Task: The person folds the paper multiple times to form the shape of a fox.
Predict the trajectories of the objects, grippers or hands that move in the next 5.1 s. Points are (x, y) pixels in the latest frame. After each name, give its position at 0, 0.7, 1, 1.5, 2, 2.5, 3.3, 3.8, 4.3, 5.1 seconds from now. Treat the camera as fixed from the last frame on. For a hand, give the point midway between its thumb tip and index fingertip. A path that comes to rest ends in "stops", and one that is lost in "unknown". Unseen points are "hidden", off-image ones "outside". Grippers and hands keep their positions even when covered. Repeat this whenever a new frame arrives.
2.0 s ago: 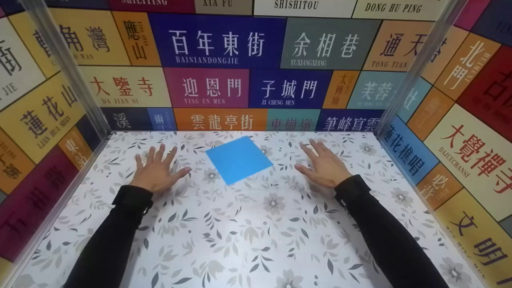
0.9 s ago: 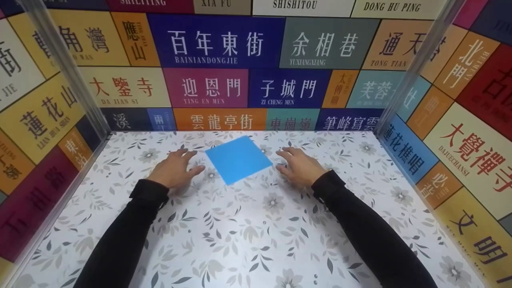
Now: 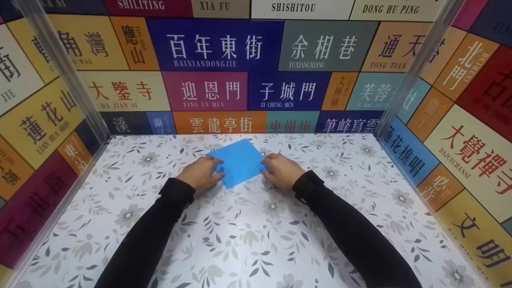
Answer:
blue square paper: (238, 162) (238, 162) (239, 163) (239, 165) (241, 170) (242, 175) (245, 183) (247, 186) (249, 191) (247, 200)
left hand: (229, 165) (236, 172) (236, 173) (237, 177) (238, 182) (241, 188) (246, 198) (243, 195) (239, 183) (241, 184)
right hand: (267, 164) (262, 171) (263, 174) (265, 174) (267, 176) (269, 181) (271, 185) (272, 188) (274, 192) (276, 197)

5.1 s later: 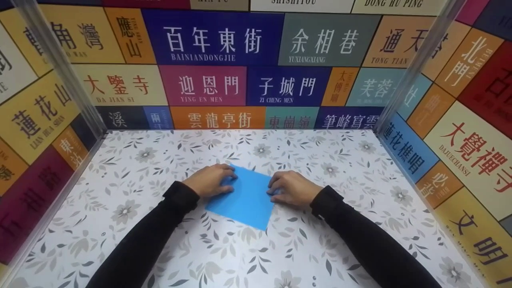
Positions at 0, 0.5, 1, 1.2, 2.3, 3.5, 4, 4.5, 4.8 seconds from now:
left hand: (240, 181) (240, 185) (239, 187) (238, 187) (236, 184) (233, 169) (233, 166) stops
right hand: (275, 193) (276, 195) (275, 199) (274, 201) (266, 207) stops

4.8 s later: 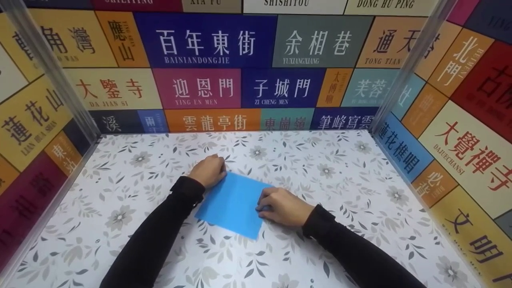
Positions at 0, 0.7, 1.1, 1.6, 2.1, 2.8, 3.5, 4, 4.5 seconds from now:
left hand: (230, 168) (230, 167) (230, 168) (231, 167) (231, 167) (234, 169) (237, 178) (242, 185) (245, 193)

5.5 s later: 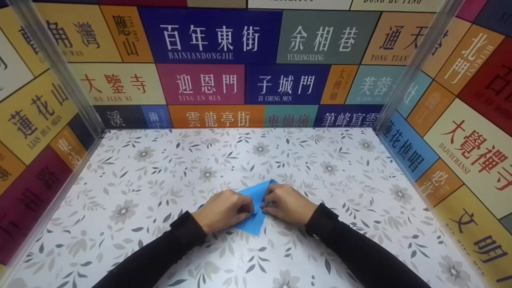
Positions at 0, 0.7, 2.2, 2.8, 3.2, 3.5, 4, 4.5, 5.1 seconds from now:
left hand: (256, 210) (256, 213) (261, 222) (262, 224) (261, 227) stops

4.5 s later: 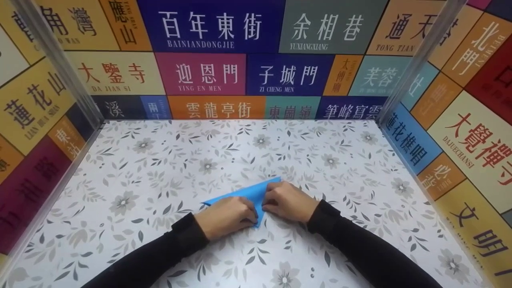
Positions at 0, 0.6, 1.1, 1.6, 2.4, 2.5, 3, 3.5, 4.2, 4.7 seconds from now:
right hand: (268, 205) (266, 206) (267, 208) (267, 208) (267, 208) (267, 208) (266, 208) (266, 207) (266, 196) (256, 182)

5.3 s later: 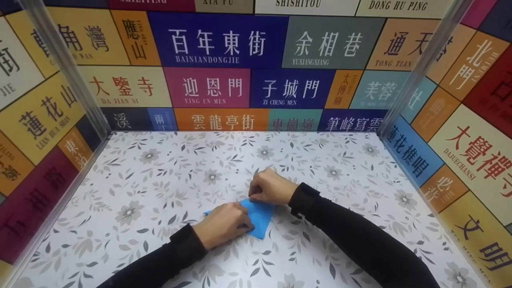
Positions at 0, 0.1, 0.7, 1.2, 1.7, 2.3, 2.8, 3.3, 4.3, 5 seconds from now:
right hand: (255, 194) (254, 194) (252, 195) (251, 194) (252, 193) (256, 191) (260, 190) (268, 187) (286, 182) (289, 181)

